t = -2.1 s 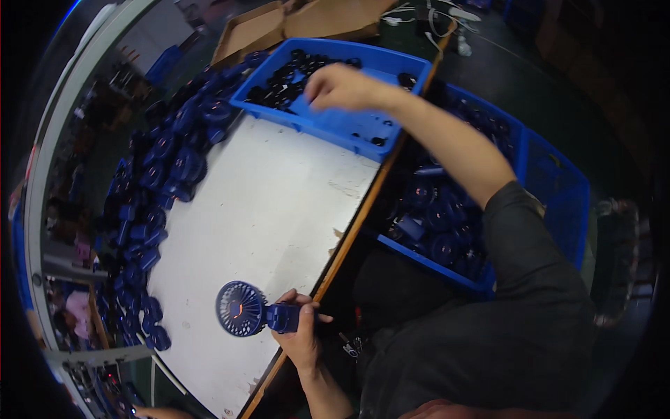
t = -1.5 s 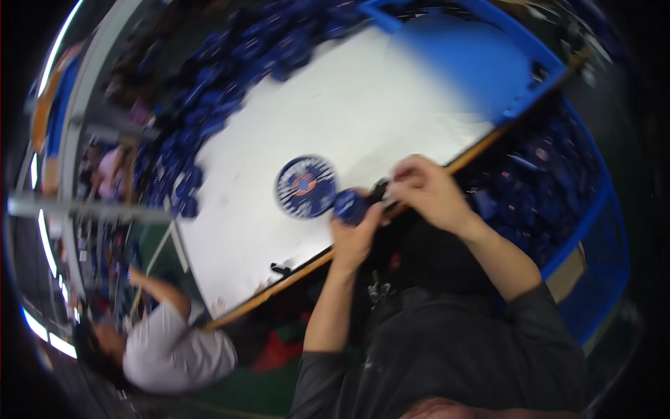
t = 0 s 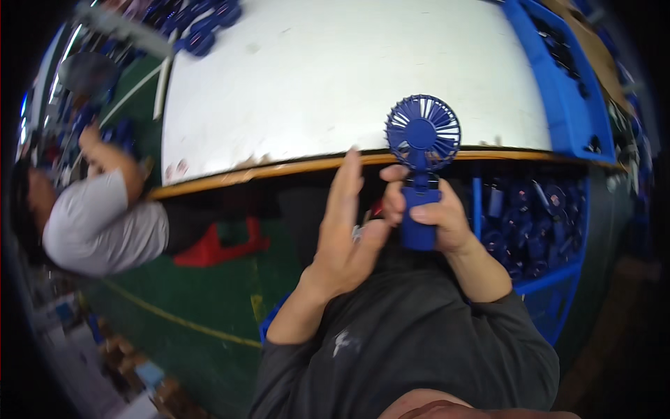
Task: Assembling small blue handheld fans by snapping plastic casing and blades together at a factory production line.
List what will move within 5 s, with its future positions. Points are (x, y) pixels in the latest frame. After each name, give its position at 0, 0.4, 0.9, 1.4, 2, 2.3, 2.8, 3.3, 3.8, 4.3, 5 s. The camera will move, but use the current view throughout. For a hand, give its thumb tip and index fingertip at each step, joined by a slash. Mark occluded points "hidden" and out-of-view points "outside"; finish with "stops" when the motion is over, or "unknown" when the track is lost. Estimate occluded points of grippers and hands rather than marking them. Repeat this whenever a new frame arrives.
blue handheld fan: (422, 168) (468, 165) (575, 206) hidden hidden hidden hidden hidden hidden hidden hidden
blue handheld fan: hidden hidden hidden hidden hidden (330, 37) (345, 47) (386, 160) (394, 122) (387, 106) (409, 134)
left hand: (399, 222)/(367, 155) (425, 231)/(419, 205) (423, 232)/(422, 213) (369, 214)/(368, 193) (275, 74)/(252, 50) (304, 49)/(299, 12) (331, 77)/(313, 54) (355, 107)/(387, 107) (422, 187)/(425, 160) (430, 154)/(424, 138) (442, 175)/(440, 155)
right hand: (422, 213)/(395, 177) (464, 195)/(435, 162) (569, 213)/(574, 217) (528, 189)/(529, 180) (463, 213)/(460, 200) (450, 211)/(447, 197) (419, 200)/(414, 178) (384, 208)/(396, 184) (560, 76)/(561, 75) (562, 70)/(559, 60) (450, 164)/(453, 139)

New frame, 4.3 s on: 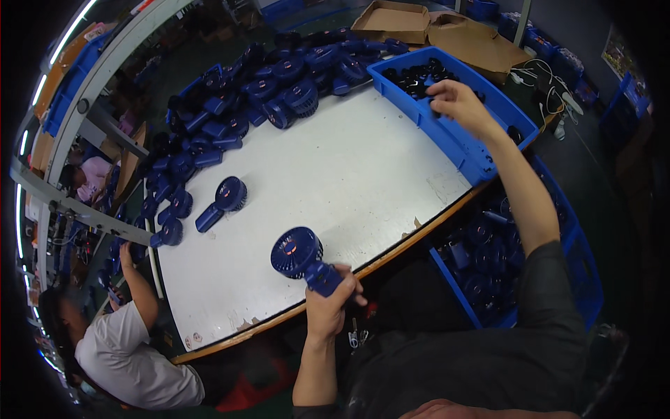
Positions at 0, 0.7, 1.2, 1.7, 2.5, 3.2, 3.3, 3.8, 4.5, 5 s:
blue handheld fan: (308, 262) (328, 278) (340, 274) (514, 207) hidden hidden hidden hidden hidden hidden
blue handheld fan: (224, 201) (224, 201) (224, 201) (224, 201) (291, 238) (371, 240) (364, 239) (329, 250) (338, 264) (360, 274)
black plastic clip: hidden hidden hidden hidden hidden hidden hidden (464, 112) (406, 189) (391, 288)
left hand: (354, 279)/(347, 268) (364, 294)/(361, 276) (351, 286)/(364, 269) (225, 222)/(208, 200) (300, 258)/(288, 238) (390, 277)/(389, 250) (386, 281)/(383, 255) (364, 278)/(358, 259) (366, 275)/(358, 255) (370, 298)/(362, 273)
right hand: (438, 110)/(432, 101) (363, 285)/(352, 272) (365, 312)/(355, 274) (513, 230)/(519, 211) (426, 280)/(422, 253) (430, 176)/(429, 169) (449, 125)/(448, 119) (466, 113)/(463, 107) (418, 194)/(408, 176) (400, 304)/(392, 283)

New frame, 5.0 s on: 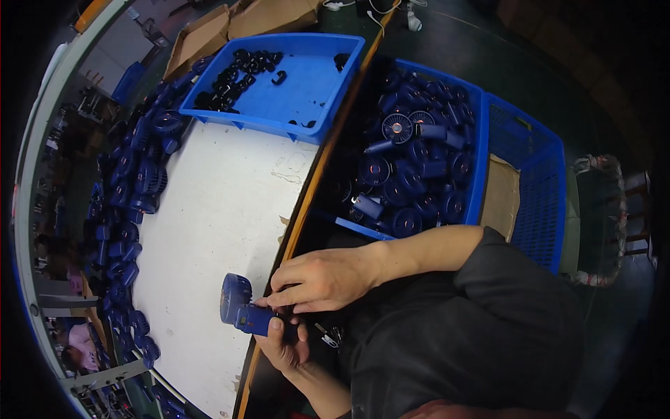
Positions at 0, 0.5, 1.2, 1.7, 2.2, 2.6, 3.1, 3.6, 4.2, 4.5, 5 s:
blue handheld fan: (247, 309) (266, 298) (388, 181) hidden hidden hidden hidden hidden hidden hidden hidden
blue handheld fan: (148, 350) (148, 350) (148, 350) (148, 350) (145, 345) (143, 353) (233, 356) (233, 305) (223, 305) (243, 302) (263, 285)
black plastic clip: (278, 78) (278, 78) (278, 78) (278, 78) (278, 78) (278, 78) (278, 78) (278, 78) (236, 262) (262, 295) hidden
left hand: (274, 321)/(263, 300) (252, 322)/(267, 286) (299, 304)/(263, 281) (198, 337)/(180, 332) (153, 331)/(141, 349) (143, 354)/(139, 352) (218, 376)/(211, 335) (266, 324)/(261, 289) (250, 296)/(236, 279) (261, 306)/(258, 286) (246, 304)/(261, 273)
right hand: (297, 314)/(270, 305) (291, 324)/(268, 310) (381, 196)/(392, 190) (372, 234)/(367, 225) (361, 264)/(353, 257) (330, 286)/(313, 272) (291, 343)/(262, 329) (254, 219)/(253, 211) (246, 252)/(218, 242) (273, 301)/(258, 292) (280, 315)/(262, 296)

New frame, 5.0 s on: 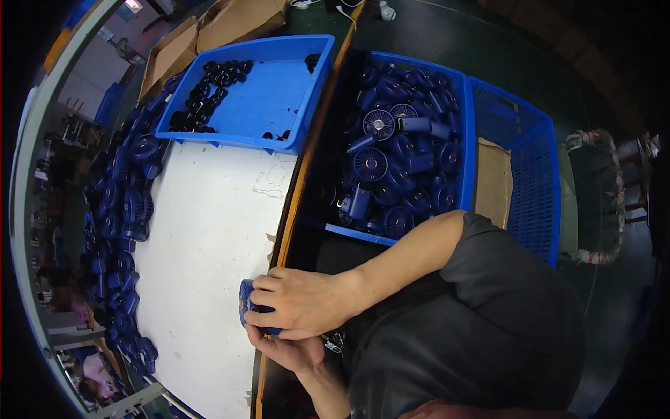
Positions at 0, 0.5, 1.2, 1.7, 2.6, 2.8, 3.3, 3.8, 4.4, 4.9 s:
blue handheld fan: (256, 308) (413, 107) hidden hidden hidden hidden hidden hidden hidden hidden
blue handheld fan: (147, 352) (147, 352) (147, 352) (144, 353) (250, 336) (247, 328) (229, 334) (224, 323) (242, 327) (275, 302)
black plastic clip: hidden hidden hidden hidden hidden hidden hidden (240, 230) (273, 314) (266, 309)
left hand: (244, 326)/(255, 293) (299, 307)/(249, 276) (205, 340)/(187, 335) (148, 341)/(137, 356) (213, 350)/(227, 312) (237, 345)/(262, 290) (281, 347)/(261, 331) (268, 300)/(252, 291) (287, 298)/(270, 295) (262, 320)/(293, 286)
right hand: (279, 334)/(258, 317) (419, 128)/(423, 115) (379, 192)/(374, 189) (341, 269)/(331, 265) (297, 342)/(285, 324) (297, 351)/(294, 326) (298, 68)/(297, 66) (247, 221)/(235, 216) (290, 303)/(291, 295) (287, 306)/(267, 297)

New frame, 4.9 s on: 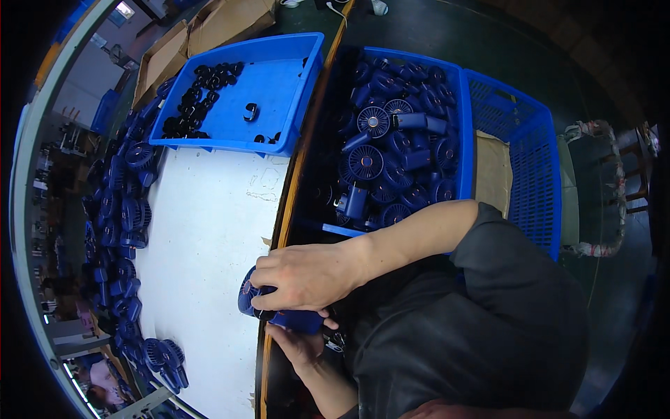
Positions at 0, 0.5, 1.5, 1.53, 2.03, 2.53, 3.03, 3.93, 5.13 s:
blue handheld fan: (272, 307) (293, 292) hidden hidden hidden hidden hidden hidden hidden
blue handheld fan: (174, 359) (174, 359) (174, 359) (174, 359) (174, 359) (171, 348) (254, 352) (229, 343) (283, 323)
black plastic clip: (250, 112) (250, 112) (250, 112) (250, 112) (250, 112) (250, 112) (250, 112) (237, 108) (269, 325)
left hand: (260, 325)/(290, 289) (333, 306)/(289, 273) (281, 351)/(273, 339) (275, 353)/(265, 342) (189, 349)/(170, 357) (187, 354)/(172, 357) (241, 373)/(236, 347) (273, 345)/(257, 332) (279, 338)/(296, 304)
right hand: (284, 310)/(265, 302) (337, 309)/(304, 279) (450, 87)/(448, 77) (445, 93)/(442, 82) (356, 249)/(347, 245) (320, 304)/(311, 300) (296, 359)/(282, 340) (248, 112)/(238, 113) (288, 324)/(273, 317)

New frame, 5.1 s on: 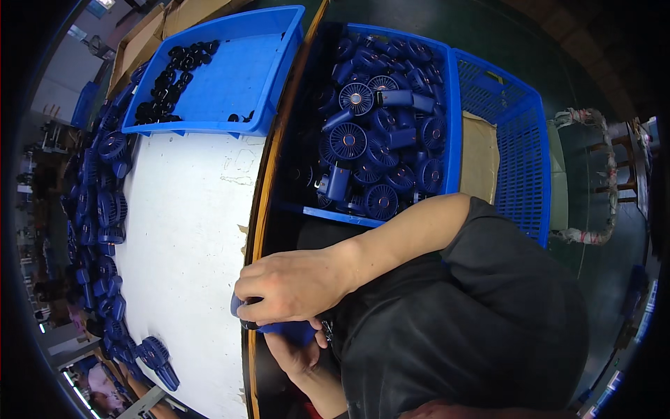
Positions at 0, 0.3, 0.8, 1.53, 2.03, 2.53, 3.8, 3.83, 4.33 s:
blue handheld fan: (264, 319) (255, 295) (388, 150) (420, 145) (413, 146) (413, 146) hidden hidden hidden
blue handheld fan: (157, 359) (157, 359) (157, 359) (157, 359) (154, 354) (209, 354) (217, 317) (218, 314) (224, 323)
left hand: (261, 336)/(277, 296) (248, 318)/(257, 283) (363, 265)/(307, 224) (171, 364)/(156, 375) (164, 358)/(155, 368) (212, 357)/(202, 338) (261, 317)/(250, 304) (261, 310)/(249, 299) (257, 303)/(248, 296)
right hand: (270, 319)/(253, 312) (284, 326)/(257, 308) (399, 170)/(400, 149) (444, 140)/(435, 124) (370, 212)/(361, 207) (295, 335)/(277, 311) (255, 21)/(251, 23) (244, 32)/(237, 34) (251, 310)/(232, 303)

